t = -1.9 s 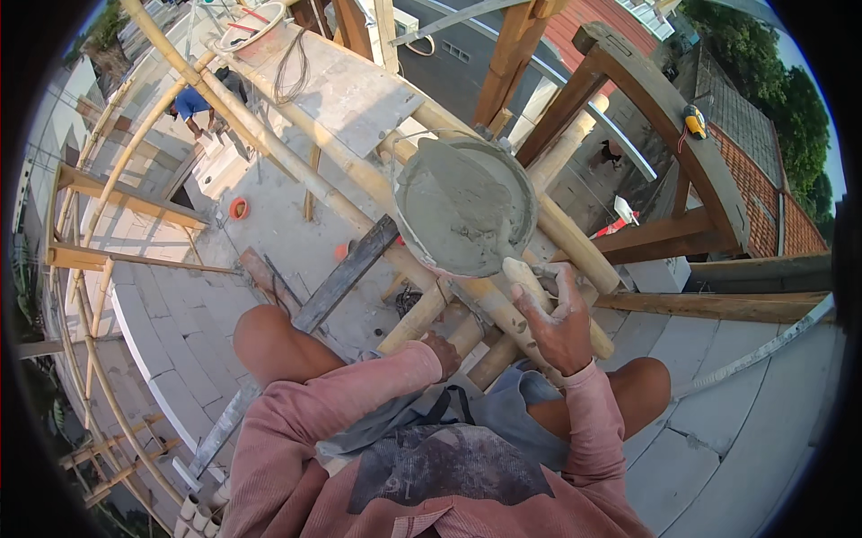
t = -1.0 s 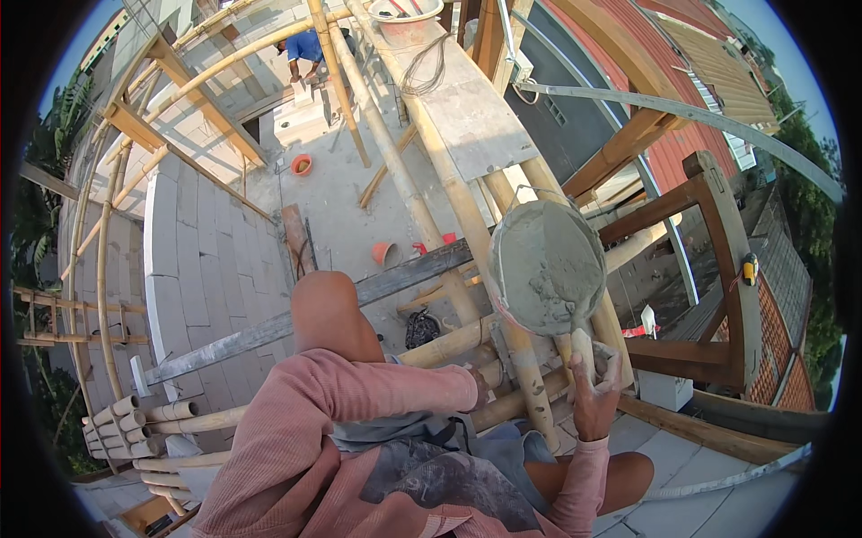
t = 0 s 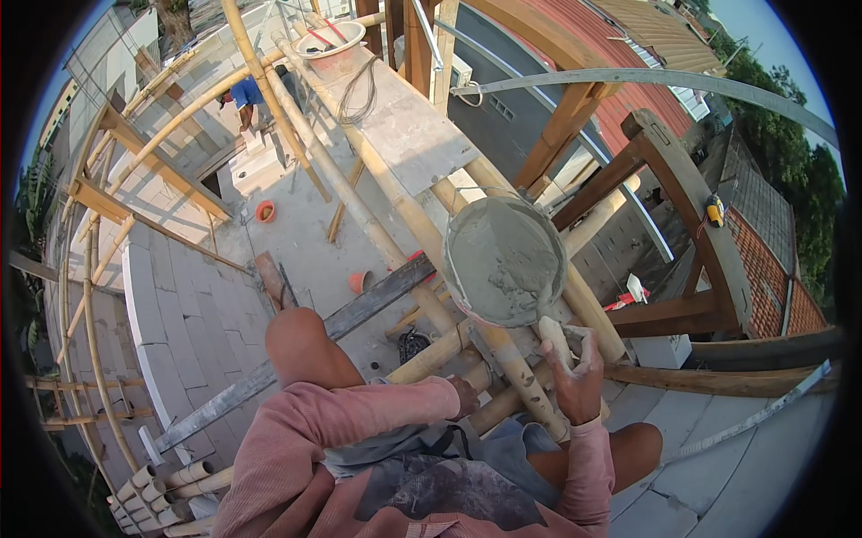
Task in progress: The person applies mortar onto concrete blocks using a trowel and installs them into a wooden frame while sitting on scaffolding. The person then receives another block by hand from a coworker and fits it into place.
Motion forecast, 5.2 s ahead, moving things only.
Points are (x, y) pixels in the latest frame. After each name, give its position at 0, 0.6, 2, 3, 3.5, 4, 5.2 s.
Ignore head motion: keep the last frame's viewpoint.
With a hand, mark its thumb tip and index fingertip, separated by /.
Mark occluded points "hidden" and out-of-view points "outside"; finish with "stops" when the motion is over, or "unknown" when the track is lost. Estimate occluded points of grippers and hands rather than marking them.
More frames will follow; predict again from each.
wooden-handled trowel: (544, 308) (544, 310) (548, 254) (568, 283) (562, 310) (561, 326) (561, 326)
left hand: (453, 408)/(457, 403) (446, 410)/(448, 405) (453, 441)/(470, 427) (459, 434)/(461, 428) (460, 424)/(460, 420) (478, 422)/(478, 413) (242, 305)/(247, 317)
right hand: (548, 341)/(562, 328) (545, 343)/(563, 332) (562, 317)/(583, 308) (601, 345)/(628, 314) (616, 350)/(613, 305) (613, 322)/(625, 281) (506, 421)/(511, 410)

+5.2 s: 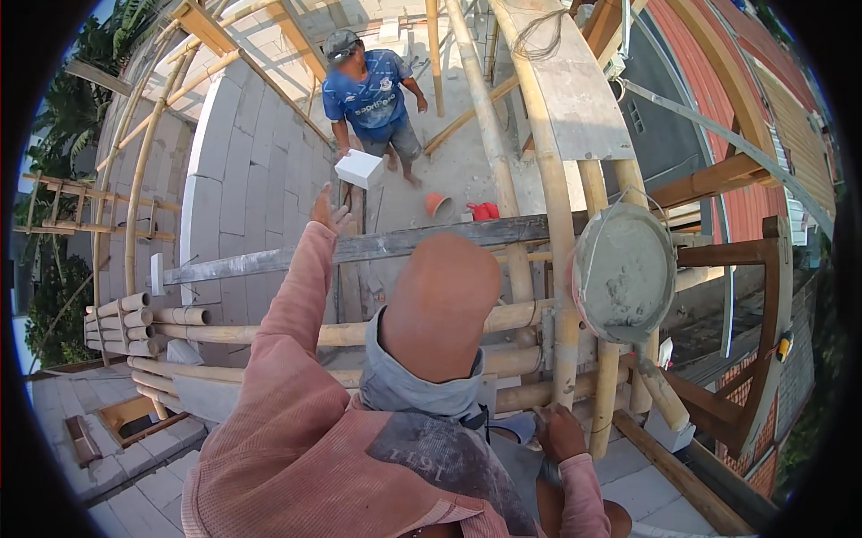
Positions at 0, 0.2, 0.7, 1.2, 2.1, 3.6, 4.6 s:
white concrete block: (360, 168) (360, 168) (373, 195) (369, 209) (752, 96) (684, 450) (694, 433)
left hand: (329, 176)/(326, 189) (324, 180)/(325, 202) (321, 185)/(343, 189) (342, 214)/(355, 208) outside/(708, 12) (673, 475)/(714, 445) (707, 482)/(728, 458)
right hand: (531, 415)/(539, 407) (533, 416)/(544, 419) (543, 413)/(551, 407) (550, 423)/(559, 407) (715, 526)/(766, 385) (662, 466)/(667, 444) (679, 458)/(681, 439)

